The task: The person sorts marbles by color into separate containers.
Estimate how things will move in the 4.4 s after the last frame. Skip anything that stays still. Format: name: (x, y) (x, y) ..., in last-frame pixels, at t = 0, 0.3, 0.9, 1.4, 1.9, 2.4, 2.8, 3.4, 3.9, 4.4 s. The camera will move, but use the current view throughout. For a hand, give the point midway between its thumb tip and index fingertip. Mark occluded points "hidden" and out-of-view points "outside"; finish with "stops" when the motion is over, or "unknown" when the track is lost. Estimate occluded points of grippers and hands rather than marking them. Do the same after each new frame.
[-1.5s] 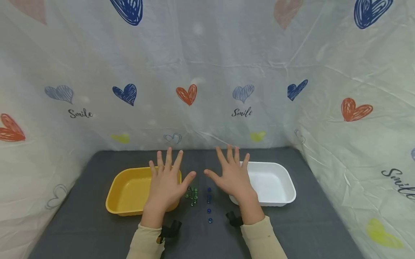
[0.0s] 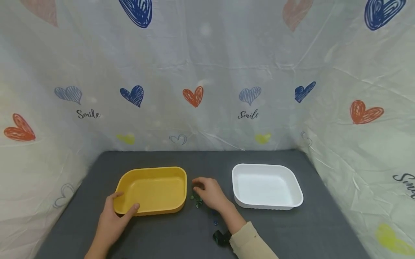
green glass marble: hidden hidden (198, 187) (199, 177) (173, 186) (168, 188) (167, 192) (185, 189) stops
left hand: (127, 197) (128, 201) (130, 200) (133, 200) (135, 200) (135, 200) (134, 201) (135, 202) stops
right hand: (191, 186) (190, 189) (194, 186) (195, 175) (168, 181) (163, 185) (163, 186) (164, 186) (166, 182) (190, 168)

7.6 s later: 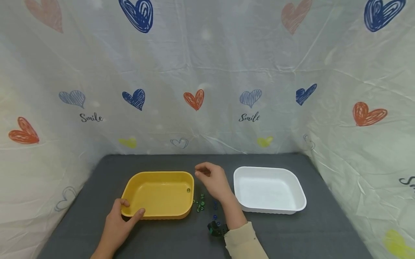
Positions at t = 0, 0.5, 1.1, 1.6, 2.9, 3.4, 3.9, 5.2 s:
green glass marble: (196, 172) (179, 180) (168, 187) (168, 188) (154, 186) stops
right hand: (193, 172) (176, 180) (165, 186) (166, 187) (166, 187) (166, 188) (172, 183) (191, 192)

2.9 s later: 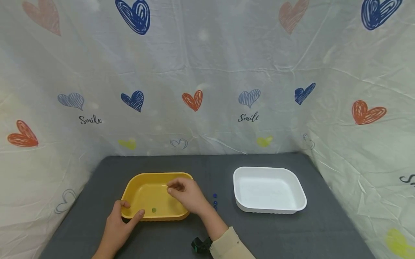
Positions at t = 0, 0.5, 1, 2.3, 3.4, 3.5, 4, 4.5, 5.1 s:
green glass marble: (195, 202) (195, 202) (195, 202) (195, 202) (192, 202) (193, 201) (194, 192) (194, 176) (170, 187)
right hand: (165, 188) (165, 189) (171, 184) (190, 192) (191, 203) (191, 202) (191, 191) (193, 175) (170, 187)

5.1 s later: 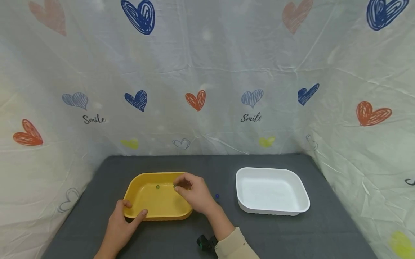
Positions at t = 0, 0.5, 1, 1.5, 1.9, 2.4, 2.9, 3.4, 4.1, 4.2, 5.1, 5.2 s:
green glass marble: (174, 186) (171, 191) (172, 191) (138, 204) stops
right hand: (172, 187) (170, 190) (169, 188) (172, 186) (179, 180) (196, 175) (200, 187) (202, 193) (200, 195) (199, 195) (199, 190) (199, 188)

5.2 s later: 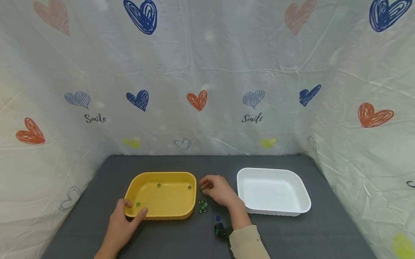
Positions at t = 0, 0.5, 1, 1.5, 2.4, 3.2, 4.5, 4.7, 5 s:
green glass marble: (202, 190) (202, 180) (193, 173) (177, 182) (177, 188) (165, 211) stops
right hand: (200, 188) (199, 178) (190, 172) (174, 180) (174, 186) (174, 187) (185, 179) (193, 175) (198, 177)

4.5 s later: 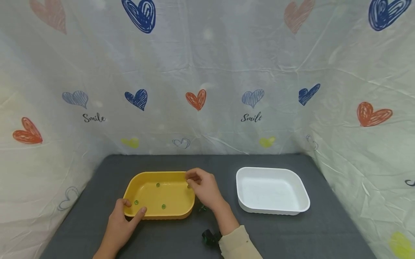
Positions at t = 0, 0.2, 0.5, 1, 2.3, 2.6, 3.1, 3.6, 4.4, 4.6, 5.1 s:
green glass marble: (200, 201) (200, 201) (200, 201) (200, 201) (198, 201) (198, 201) (198, 199) (200, 189) (191, 179) (183, 183) (179, 189)
right hand: (184, 178) (192, 175) (197, 177) (196, 188) (195, 193) (195, 194) (194, 193) (197, 184) (188, 177) (181, 181) (175, 186)

